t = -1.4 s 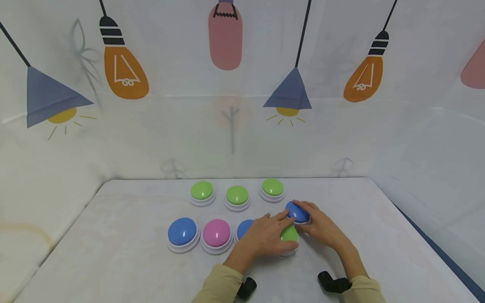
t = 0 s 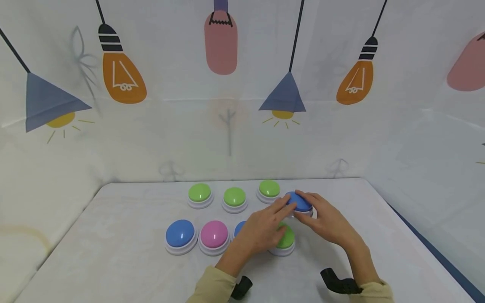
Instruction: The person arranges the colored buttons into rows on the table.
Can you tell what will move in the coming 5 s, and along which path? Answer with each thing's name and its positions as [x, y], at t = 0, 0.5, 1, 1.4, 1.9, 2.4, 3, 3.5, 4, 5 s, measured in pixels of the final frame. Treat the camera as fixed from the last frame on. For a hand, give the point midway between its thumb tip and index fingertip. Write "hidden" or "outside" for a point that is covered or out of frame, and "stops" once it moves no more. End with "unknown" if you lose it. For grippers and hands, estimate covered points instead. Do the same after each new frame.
blue button with white base: [299, 204] [294, 207] [280, 213] [255, 229] [219, 252] [191, 262] [174, 268] [169, 271] stops
left hand: [293, 217] [289, 216] [276, 222] [251, 238] [215, 265] [188, 276] [170, 280] [163, 282] [164, 287] [165, 270]
right hand: [298, 205] [290, 207] [275, 214] [251, 229] [216, 253] [188, 265] [171, 271] [165, 276] [167, 281] [171, 266]

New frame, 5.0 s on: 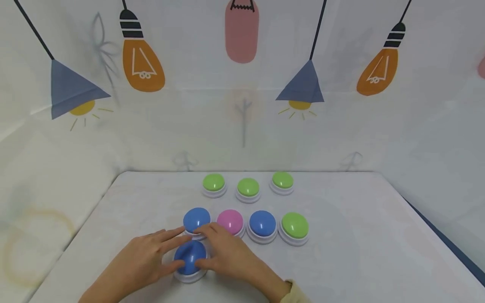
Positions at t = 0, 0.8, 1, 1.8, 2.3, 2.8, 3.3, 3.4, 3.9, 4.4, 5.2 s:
left hand: [186, 256] [198, 218] [202, 207] [209, 193] [210, 197] [210, 197] [210, 196] [210, 196] [208, 193] [207, 187] [211, 189]
right hand: [192, 252] [215, 203] [216, 193] [211, 182] [212, 185] [211, 184] [211, 184] [211, 184] [210, 182] [212, 179] [216, 181]

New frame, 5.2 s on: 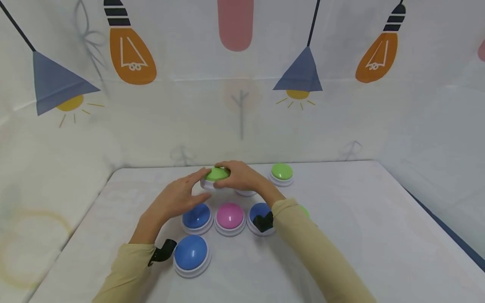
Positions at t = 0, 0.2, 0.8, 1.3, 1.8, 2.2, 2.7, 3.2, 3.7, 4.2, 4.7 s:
green button with white base: [217, 177] [215, 178] [218, 184] [226, 193] [230, 211] [231, 228] [231, 245] [229, 251] [228, 254] stops
left hand: [209, 184] [209, 186] [211, 191] [221, 202] [222, 221] [224, 232] [226, 247] [226, 254] [225, 257] stops
right hand: [214, 176] [213, 178] [216, 184] [226, 193] [230, 212] [230, 229] [231, 251] [229, 258] [230, 262] stops

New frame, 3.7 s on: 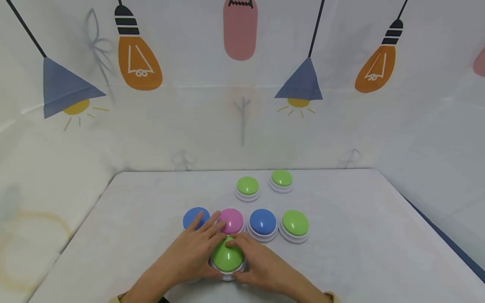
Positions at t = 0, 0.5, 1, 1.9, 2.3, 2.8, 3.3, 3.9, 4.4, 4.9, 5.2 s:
left hand: [225, 260] [227, 262] [227, 262] [232, 243] [239, 222] [241, 201] [242, 193] stops
right hand: [230, 265] [232, 268] [231, 267] [249, 225] [259, 205] [255, 191] [256, 186] [252, 188] stops

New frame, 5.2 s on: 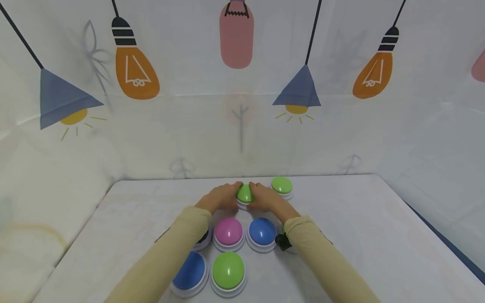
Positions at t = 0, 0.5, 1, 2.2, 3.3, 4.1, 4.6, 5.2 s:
green button with white base: [246, 196] [245, 196] [248, 194] [253, 196] [261, 217] [270, 252] [273, 267] [271, 272]
left hand: [240, 198] [242, 196] [242, 197] [247, 200] [256, 222] [266, 262] [270, 279] [268, 285]
right hand: [248, 197] [248, 196] [250, 195] [256, 196] [265, 216] [272, 254] [273, 270] [271, 276]

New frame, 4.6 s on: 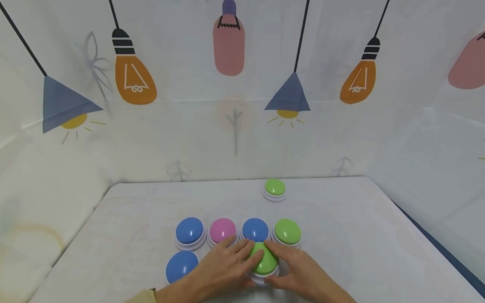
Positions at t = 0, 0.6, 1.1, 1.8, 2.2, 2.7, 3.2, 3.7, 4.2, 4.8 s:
left hand: [261, 274] [258, 280] [258, 280] [260, 280] [259, 281] [262, 269] [266, 234] [271, 192] [270, 179] [272, 183]
right hand: [263, 265] [262, 272] [262, 275] [261, 274] [262, 273] [269, 260] [276, 230] [282, 196] [281, 183] [281, 186]

